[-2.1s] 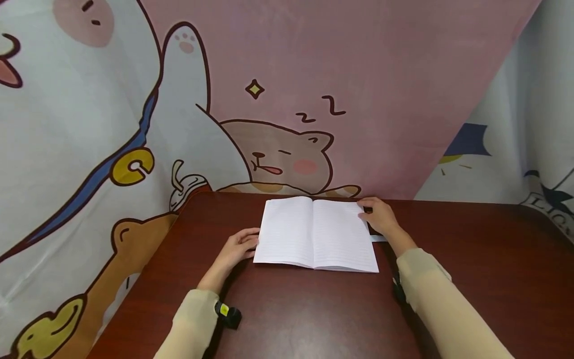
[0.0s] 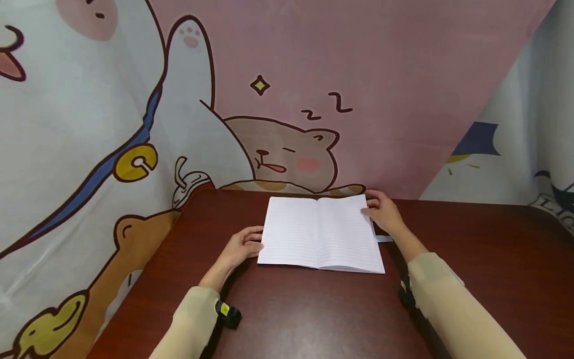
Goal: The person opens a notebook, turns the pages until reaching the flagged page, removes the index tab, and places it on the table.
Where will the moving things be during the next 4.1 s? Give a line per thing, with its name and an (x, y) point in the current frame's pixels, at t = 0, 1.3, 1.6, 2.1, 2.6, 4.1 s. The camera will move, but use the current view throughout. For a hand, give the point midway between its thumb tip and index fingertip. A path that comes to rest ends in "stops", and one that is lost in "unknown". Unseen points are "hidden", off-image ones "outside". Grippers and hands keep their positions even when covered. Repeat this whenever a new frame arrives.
right hand: (371, 200) (349, 201) (348, 204) (347, 208) (343, 216) (335, 222)

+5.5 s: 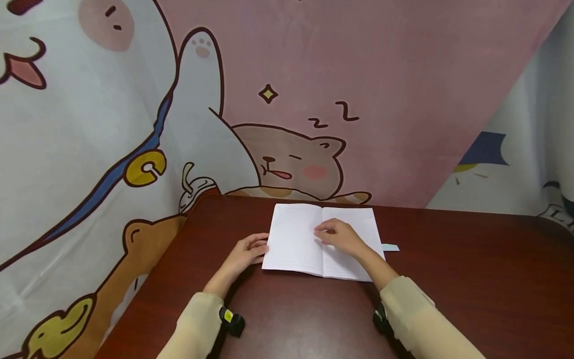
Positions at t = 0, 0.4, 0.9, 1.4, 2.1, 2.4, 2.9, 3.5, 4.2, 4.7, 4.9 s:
right hand: (322, 234) (320, 232) (346, 218) (362, 212) (372, 210) (374, 210) (376, 211) (377, 213) stops

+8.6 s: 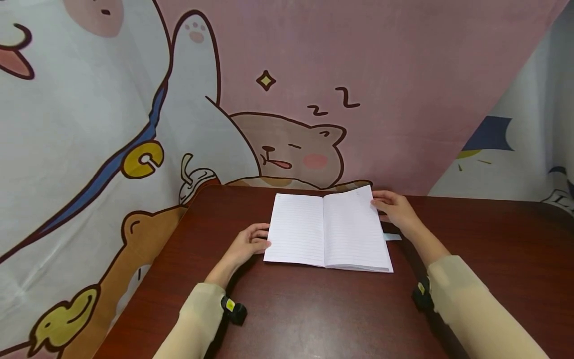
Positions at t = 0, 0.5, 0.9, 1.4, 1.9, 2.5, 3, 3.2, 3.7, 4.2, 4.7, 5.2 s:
right hand: (378, 197) (378, 197) (377, 197) (376, 197) (375, 197) (367, 203) (362, 207) (359, 208) (352, 210) (350, 219) (346, 219) (344, 222)

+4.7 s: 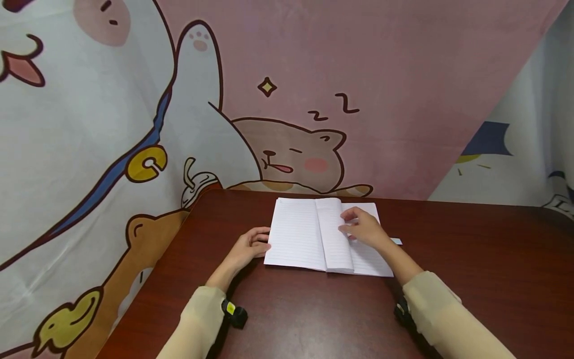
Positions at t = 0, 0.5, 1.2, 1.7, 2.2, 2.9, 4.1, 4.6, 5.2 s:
right hand: (346, 223) (345, 225) (336, 222) (333, 222) (326, 223) (320, 227) (328, 218) (335, 214) (345, 209)

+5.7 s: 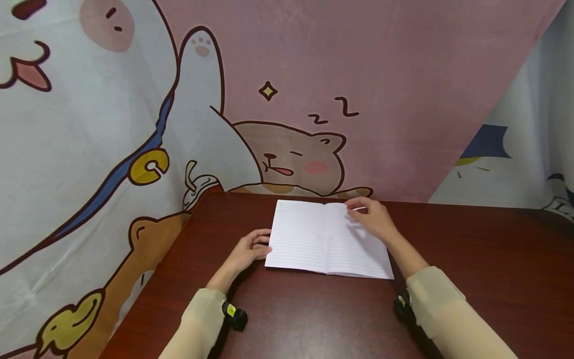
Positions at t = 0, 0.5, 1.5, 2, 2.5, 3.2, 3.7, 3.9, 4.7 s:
right hand: (355, 208) (363, 206) (375, 207) (377, 208) (378, 212) (377, 217) (378, 216) (377, 217) (382, 212)

